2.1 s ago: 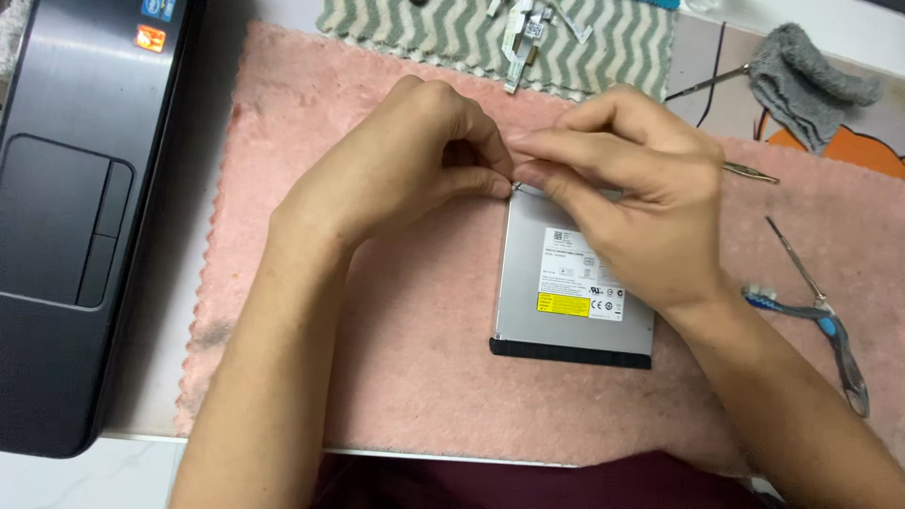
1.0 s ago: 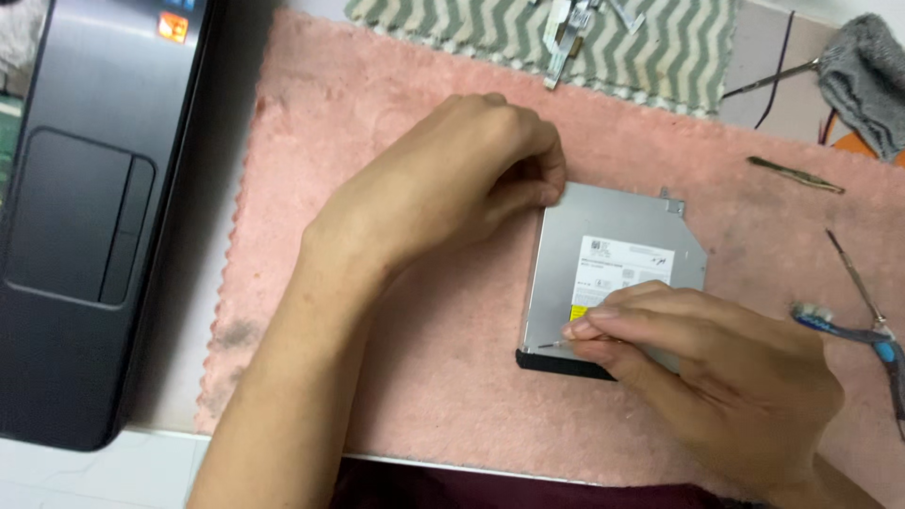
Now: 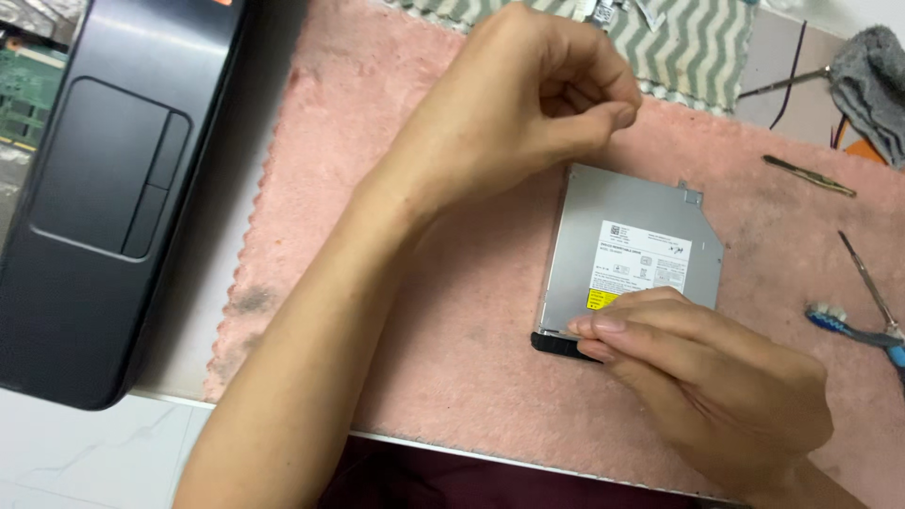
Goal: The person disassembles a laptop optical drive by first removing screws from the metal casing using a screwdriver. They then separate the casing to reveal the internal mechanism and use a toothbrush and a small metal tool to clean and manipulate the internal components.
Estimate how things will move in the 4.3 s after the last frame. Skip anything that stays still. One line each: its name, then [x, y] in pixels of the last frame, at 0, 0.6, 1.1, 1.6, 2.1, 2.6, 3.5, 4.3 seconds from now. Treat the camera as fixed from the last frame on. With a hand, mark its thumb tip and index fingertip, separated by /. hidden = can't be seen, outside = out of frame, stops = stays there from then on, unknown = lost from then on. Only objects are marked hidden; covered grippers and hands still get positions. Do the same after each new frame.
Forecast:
left hand: [620, 120]/[625, 133] [619, 109]/[598, 135] [642, 135]/[581, 146] [633, 171]/[587, 156] [611, 173]/[590, 161] [630, 159]/[614, 164] [567, 366]/[585, 346] [569, 356]/[564, 360]
right hand: [584, 352]/[591, 332] [592, 352]/[584, 335] [576, 363]/[579, 338] [573, 352]/[578, 342] [607, 356]/[564, 350] [581, 350]/[567, 326] [615, 373]/[625, 341] [637, 391]/[621, 365]

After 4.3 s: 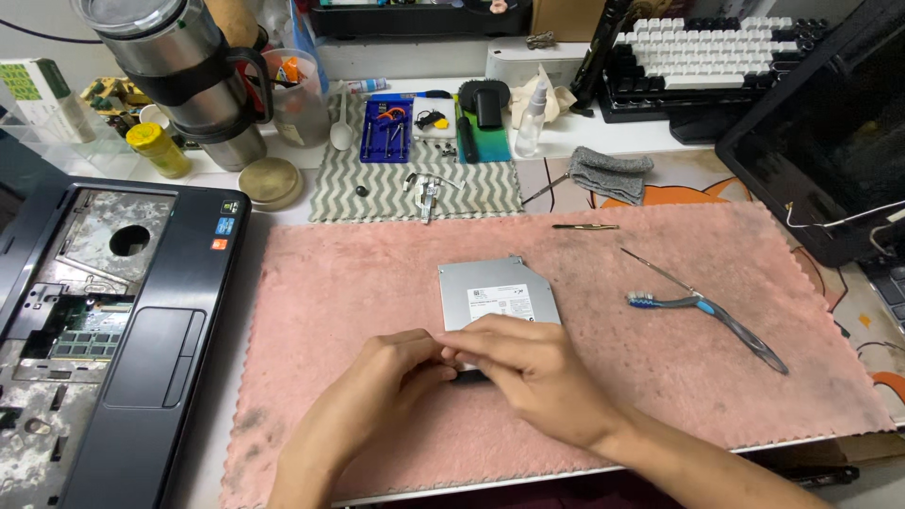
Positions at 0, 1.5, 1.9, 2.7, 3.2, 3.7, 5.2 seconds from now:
laptop optical drive: [498, 304] [498, 304] [498, 304] [510, 317] [509, 331] [522, 338] [500, 344]
labeled metal drive cover: [498, 300] [498, 300] [498, 300] [507, 314] [507, 327] [520, 340] [502, 347]
small thin precision screwdriver: hidden [557, 255] [556, 255] [574, 235] [563, 239] stops
long slim precision screwdriver: [660, 271] [660, 271] [660, 271] [660, 271] [660, 271] [660, 271] [622, 254]
left hand: [452, 377]/[451, 382] [400, 160]/[407, 169] [404, 157]/[412, 170] [522, 373]/[510, 243] [510, 400]/[515, 250] [523, 354]/[538, 292] [476, 269]/[518, 268]
right hand: [464, 363]/[437, 344] [567, 253]/[561, 242] [564, 256]/[556, 244] [573, 247]/[557, 225] [568, 244]/[552, 228] [566, 281]/[549, 244] [633, 267]/[638, 276]

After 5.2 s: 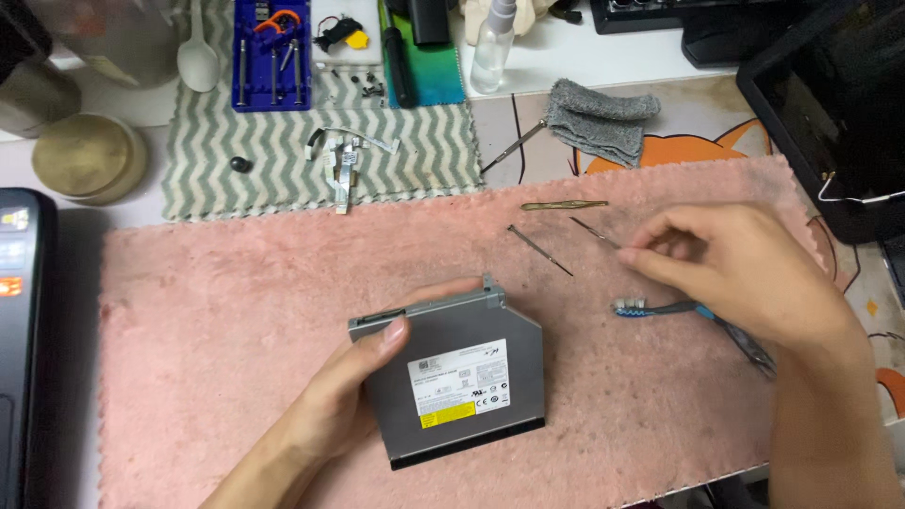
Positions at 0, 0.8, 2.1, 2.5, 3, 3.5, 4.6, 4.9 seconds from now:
long slim precision screwdriver: [611, 243] [451, 209] [434, 201] stops
thicker silver precision screwdriver: [513, 146] hidden [530, 154] [478, 206] [476, 210] [470, 228] stops
left hand: [407, 332]/[473, 295] [409, 326]/[481, 302] [370, 294]/[478, 297] [370, 296]/[479, 298] [368, 299]/[475, 295] [452, 354]/[485, 309] stops
right hand: [625, 266]/[630, 274] [482, 212]/[472, 202] [559, 112]/[549, 122] [458, 174]/[475, 175] [458, 182]/[476, 174] [448, 217]/[473, 205] [462, 207]/[423, 193] [454, 226]/[440, 176]

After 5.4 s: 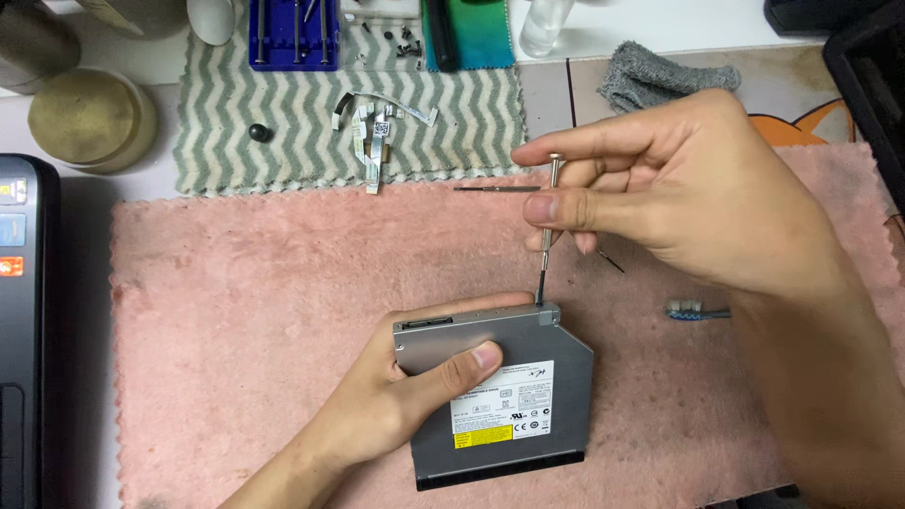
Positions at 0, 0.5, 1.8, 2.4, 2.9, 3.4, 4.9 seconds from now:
laptop optical drive: [498, 396] [496, 397] [495, 394] [499, 396] [488, 394] [475, 394] [459, 392]
labeled metal drive cover: [499, 399] [497, 400] [496, 398] [499, 398] [489, 395] [474, 388] [458, 386]
thicker silver precision screwdriver: [547, 229] [542, 229] [561, 187] [609, 223] [588, 198] [557, 70] [608, 156]
small metal mounting bracket: [547, 314] [547, 314] [547, 314] [551, 276] [525, 238] hidden [471, 124]
left hand: [500, 357]/[530, 309] [501, 362]/[530, 314] [498, 361]/[529, 305] [497, 365]/[517, 289] [479, 338]/[496, 288] [449, 308]/[464, 266] [387, 428]/[377, 311]
right hand: [525, 222]/[510, 162] [536, 218]/[490, 166] [566, 219]/[510, 189] [547, 258]/[548, 292] [537, 227]/[542, 243] [491, 147]/[501, 149] [591, 387]/[563, 329]

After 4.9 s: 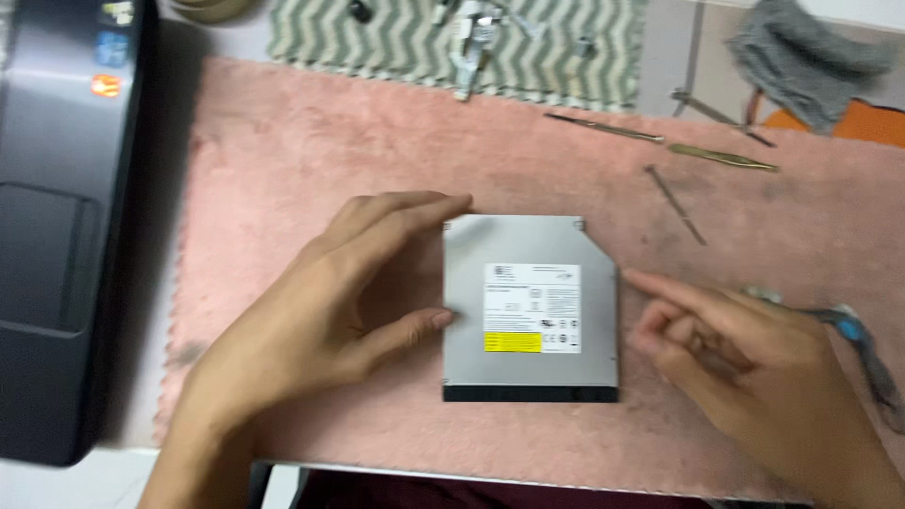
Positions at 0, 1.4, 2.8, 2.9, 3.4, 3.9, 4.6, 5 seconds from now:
laptop optical drive: [530, 308] [518, 350] [612, 454] [603, 447] [597, 457] [592, 463] [553, 402] [608, 371]
labeled metal drive cover: [530, 303] [511, 350] [559, 458] [552, 451] [550, 466] [514, 457] [501, 417] [590, 363]
left hand: [449, 328]/[464, 209] [603, 442]/[386, 242] outside/[609, 288] outside/[603, 280] outside/[599, 285] outside/[585, 273] outside/[568, 296] [611, 500]/[643, 353]
right hand: [648, 350]/[632, 286] [627, 494]/[597, 358] outside/[677, 357] outside/[654, 356] outside/[628, 387] outside/[636, 396] outside/[610, 346] [518, 456]/[747, 260]

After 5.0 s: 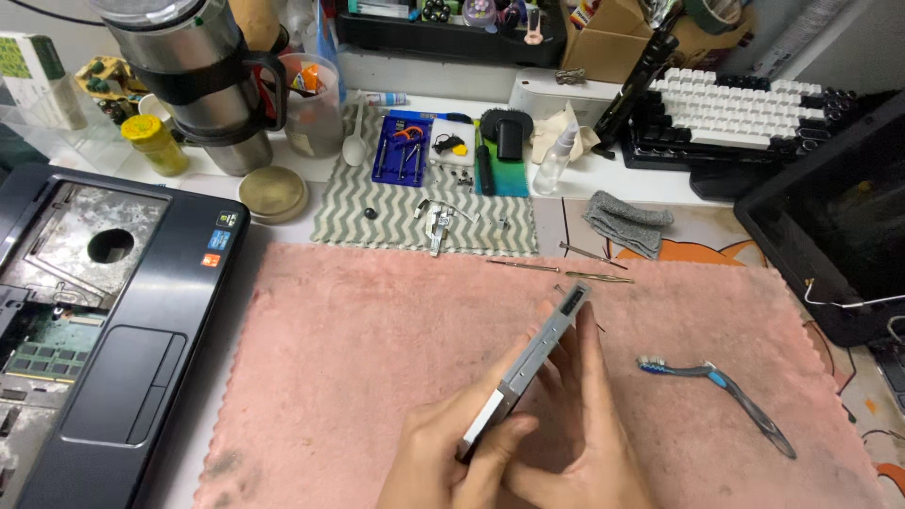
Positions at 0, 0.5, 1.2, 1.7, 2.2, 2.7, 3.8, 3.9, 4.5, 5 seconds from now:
laptop optical drive: [526, 370] [518, 359] [497, 350] [491, 364] [505, 370] [515, 376] [515, 370] [516, 369] [540, 368] [540, 356]
labeled metal drive cover: [516, 368] [522, 364] [488, 352] [479, 367] [492, 374] [501, 382] [492, 378] [492, 378] [491, 379] [466, 367]
left hand: [534, 423]/[533, 343] [498, 419]/[547, 401] [521, 421]/[479, 322] [525, 419]/[456, 301] [539, 436]/[457, 302] [546, 448]/[478, 315] [531, 441]/[471, 314] [532, 445]/[471, 313] [527, 432]/[466, 308] [523, 422]/[421, 293]
right hand: [489, 455]/[585, 311] [611, 427]/[592, 324] [530, 452]/[538, 382] [546, 455]/[537, 400] [546, 413]/[541, 352] [544, 400]/[531, 362] [538, 400]/[529, 349] [540, 399]/[526, 351] [570, 377]/[568, 320] [553, 390]/[545, 335]

